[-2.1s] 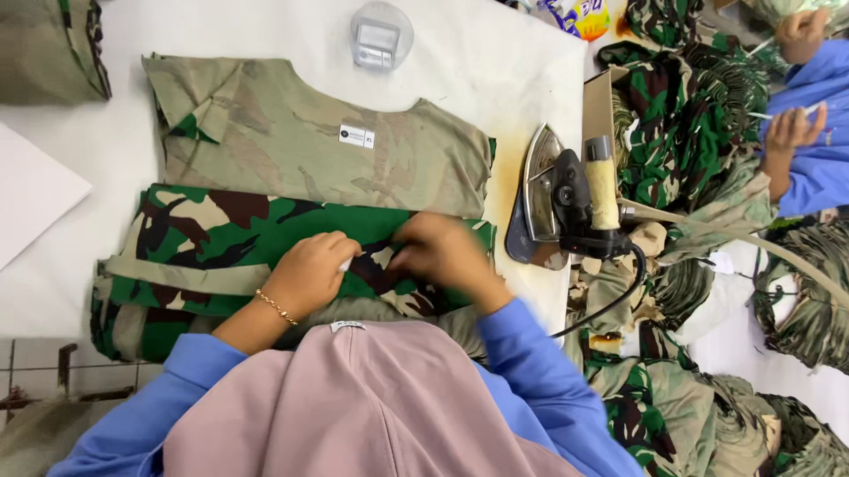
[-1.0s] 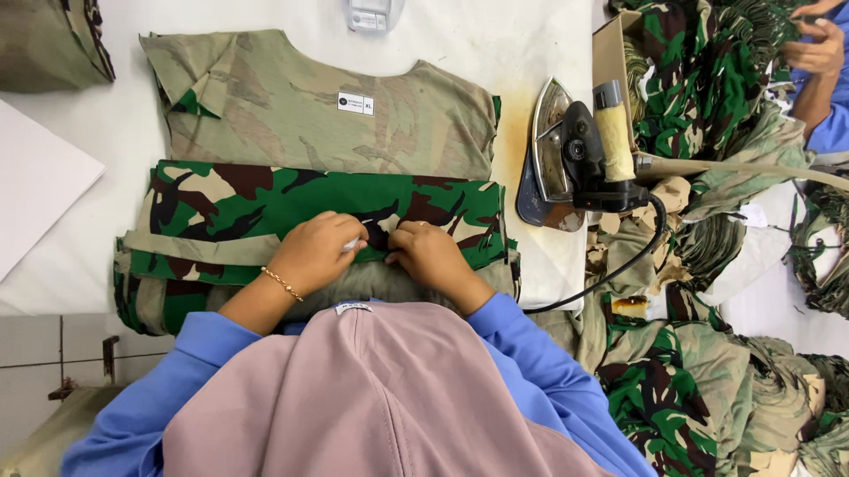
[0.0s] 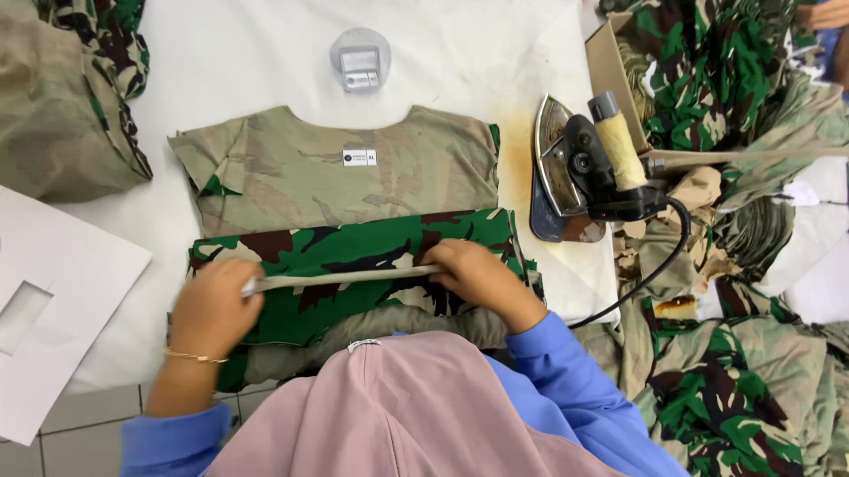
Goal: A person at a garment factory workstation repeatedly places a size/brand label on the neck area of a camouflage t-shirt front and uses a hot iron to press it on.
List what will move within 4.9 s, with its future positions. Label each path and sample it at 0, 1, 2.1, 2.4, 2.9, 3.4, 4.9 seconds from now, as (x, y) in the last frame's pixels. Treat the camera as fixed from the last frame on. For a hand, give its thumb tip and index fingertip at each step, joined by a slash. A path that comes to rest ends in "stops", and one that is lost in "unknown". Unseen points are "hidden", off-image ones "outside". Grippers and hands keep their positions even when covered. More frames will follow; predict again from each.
small stack of white labels: (251, 286) (243, 220) (289, 149) (310, 170) (338, 220) (347, 243) (330, 163)
camouflage t-shirt panel: (348, 262) (350, 226) (338, 177) (344, 174) (330, 173) stops
left hand: (255, 294)/(254, 285) (261, 214)/(250, 214) (282, 147)/(296, 138) (303, 169)/(314, 151) (322, 195)/(346, 179) (333, 211)/(370, 194) (341, 169)/(337, 147)
right hand: (434, 278)/(428, 265) (429, 197)/(448, 198) (375, 162)/(365, 128) (397, 184)/(393, 144) (345, 232)/(352, 203) (350, 250)/(346, 220) (364, 164)/(366, 141)

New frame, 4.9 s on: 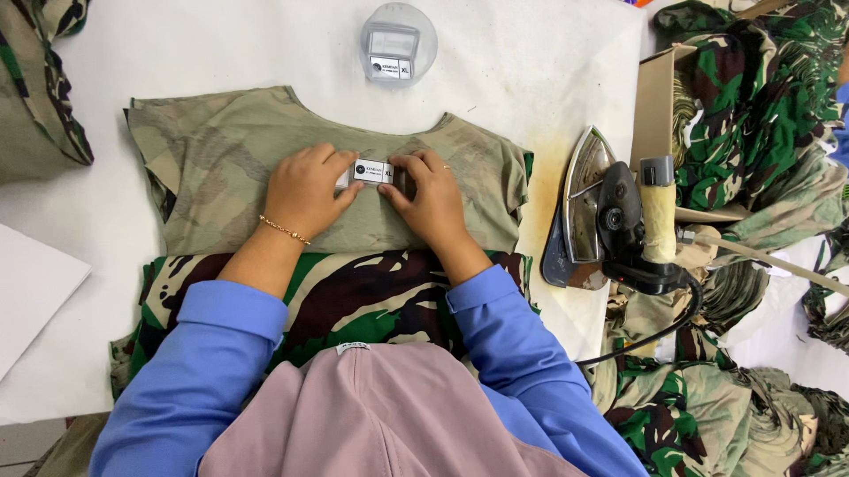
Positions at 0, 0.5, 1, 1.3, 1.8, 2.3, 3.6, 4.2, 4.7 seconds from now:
steam iron with taped handle: (618, 215) (618, 215) (614, 221) (536, 221) (411, 190) (604, 228) stops
small stack of white labels: (342, 179) (342, 182) (248, 282) (251, 281) (250, 286) (257, 280) (216, 371) (224, 105) (305, 200)
camouflage t-shirt panel: (345, 299) (345, 299) (345, 299) (345, 299) (345, 299) (345, 299) (345, 302) (355, 186) (346, 182)
left hand: (354, 188)/(354, 160) (354, 191)/(352, 164) (242, 281)/(246, 251) (249, 269)/(249, 251) (246, 282)/(250, 258) (252, 282)/(254, 259) (232, 383)/(227, 366) (221, 112)/(224, 97) (296, 194)/(307, 191)
right hand: (384, 188)/(391, 161) (388, 191)/(396, 163) (627, 197)/(654, 192) (560, 186)/(586, 161) (382, 159)/(420, 137) (622, 190)/(647, 196) (481, 343)/(470, 331) (472, 138)/(476, 132) (403, 197)/(392, 179)

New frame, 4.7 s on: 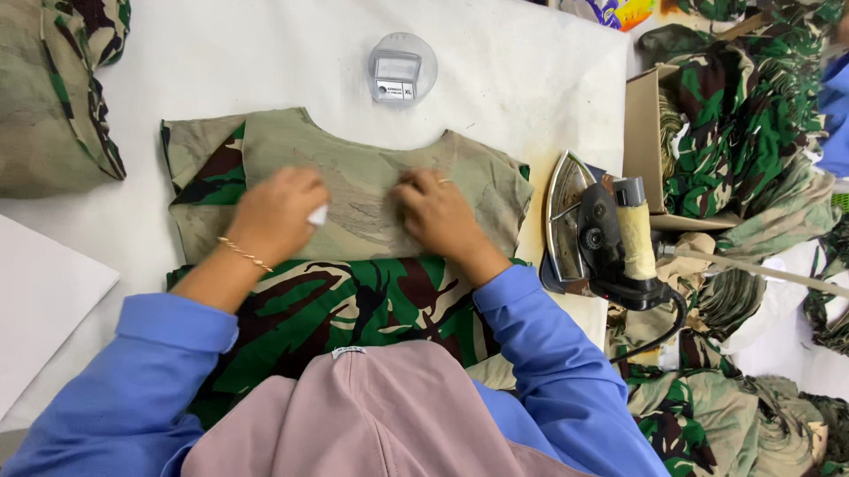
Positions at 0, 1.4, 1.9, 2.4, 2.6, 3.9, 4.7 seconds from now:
small stack of white labels: (318, 215) (251, 125) (284, 148) (331, 227) (312, 256) (342, 325) (357, 187)
white XL size label: hidden hidden hidden hidden hidden (350, 341) (387, 186)
left hand: (310, 210)/(320, 207) (243, 129)/(245, 121) (263, 150)/(284, 139) (321, 224)/(325, 216) (301, 260)/(304, 252) (336, 286)/(386, 277) (366, 207)/(365, 176)
right hand: (409, 212)/(398, 195) (400, 212)/(404, 175) (402, 213)/(401, 186) (407, 238)/(402, 230) (410, 254)/(410, 250) (343, 326)/(352, 324) (394, 201)/(396, 174)

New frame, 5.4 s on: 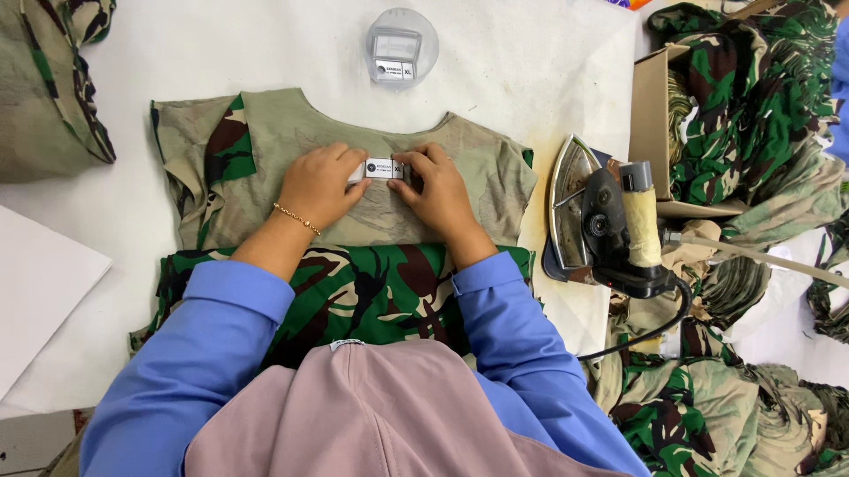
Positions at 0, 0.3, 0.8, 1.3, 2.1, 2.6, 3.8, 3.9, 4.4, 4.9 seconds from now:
steam iron with taped handle: (605, 220) (605, 220) (599, 218) (600, 220) (600, 219) (464, 193) (609, 207) stops
small stack of white labels: (356, 174) (329, 166) (364, 181) (371, 171) (353, 170) (180, 246) (253, 211) (221, 186) (322, 331) (370, 332)
camouflage t-shirt panel: (361, 188) (361, 188) (361, 188) (361, 188) (361, 188) (361, 188) (359, 176) (361, 172) (362, 157) (362, 157)
left hand: (363, 185)/(363, 159) (341, 180)/(342, 152) (375, 198)/(373, 169) (382, 190)/(381, 163) (368, 190)/(368, 164) (217, 236)/(217, 220) (245, 212)/(256, 210) (210, 199)/(222, 173) (312, 335)/(337, 316) (373, 331)/(363, 330)
right hand: (393, 184)/(395, 158) (451, 166)/(459, 147) (617, 173)/(626, 181) (617, 176)/(626, 184) (611, 179)/(626, 185) (449, 178)/(475, 143) (532, 200)/(553, 168) (465, 240)/(465, 203) (372, 325)/(383, 321) (385, 293)/(396, 308)

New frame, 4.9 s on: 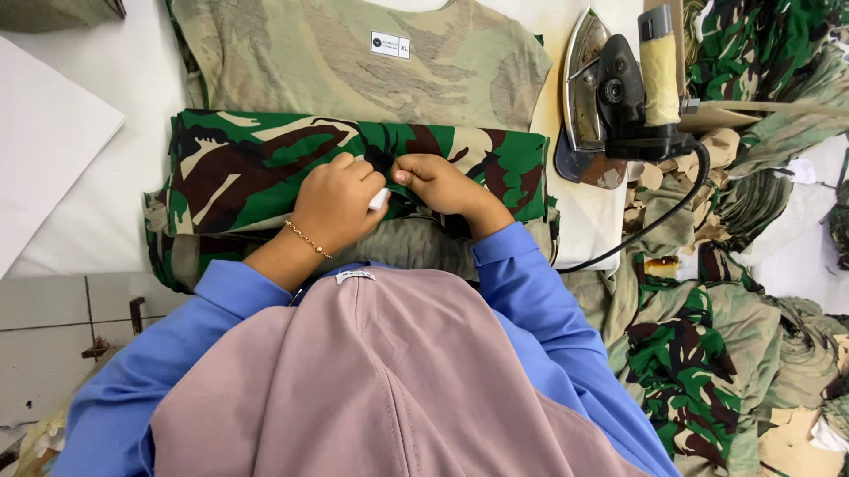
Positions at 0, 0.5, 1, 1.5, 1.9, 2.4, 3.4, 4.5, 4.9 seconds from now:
small stack of white labels: (379, 199) (367, 186) (215, 162) (272, 46) outside (354, 79) (343, 132) (324, 60) (360, 42)
white XL size label: hidden hidden hidden hidden hidden hidden (344, 139) (393, 58) (391, 48)
camouflage t-shirt panel: (361, 166) (365, 161) (367, 164) (370, 121) (373, 84) (376, 76) (360, 72) stops
left hand: (382, 198)/(372, 195) (361, 189)/(357, 190) (238, 172)/(243, 163) (294, 74)/(274, 59) outside (346, 83)/(350, 81) (329, 94)/(372, 103) (351, 78)/(347, 66) (371, 58)/(369, 29)
right hand: (394, 170)/(405, 188) (385, 187)/(394, 184) (520, 182)/(501, 164) (469, 77)/(473, 75) (478, 16)/(487, 19) (467, 98)/(458, 89) (354, 131)/(351, 96) (407, 54)/(408, 46) (399, 62)/(395, 30)

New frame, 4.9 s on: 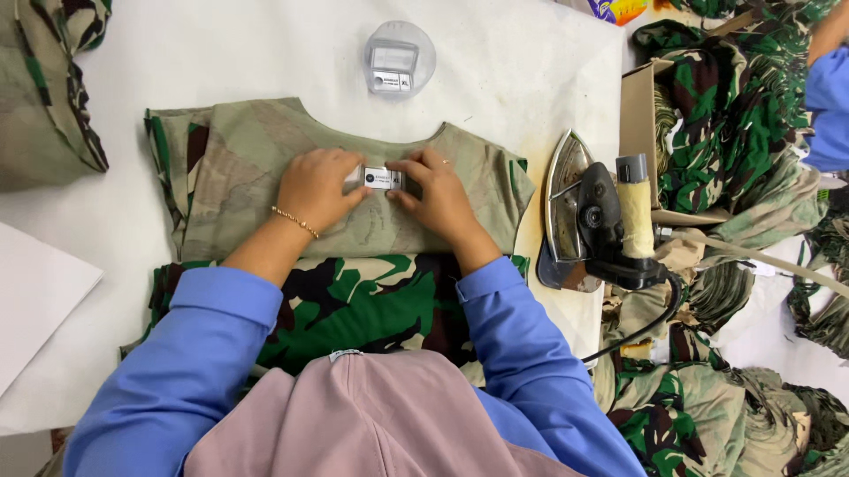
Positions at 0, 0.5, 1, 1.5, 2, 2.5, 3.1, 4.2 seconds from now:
steam iron with taped handle: (600, 217) (600, 217) (594, 209) (506, 205) (403, 183) (587, 221) (597, 223) (597, 223)
small stack of white labels: (353, 175) (354, 180) (248, 187) (145, 304) (197, 316) (169, 352) (187, 369) (311, 360)
camouflage t-shirt panel: (348, 302) (348, 302) (348, 302) (348, 302) (348, 302) (348, 302) (353, 285) (352, 288)
left hand: (363, 190)/(362, 163) (363, 192)/(361, 166) (275, 189)/(267, 159) (184, 288)/(182, 274) (232, 303)/(234, 289) (203, 333)/(209, 326) (217, 354)/(211, 354) (330, 356)/(321, 337)
right hand: (392, 196)/(388, 167) (392, 195)/(391, 167) (596, 166)/(633, 139) (527, 180)/(538, 156) (379, 148)/(415, 134) (605, 174)/(629, 177) (296, 347)/(307, 337) (429, 325)/(425, 317)

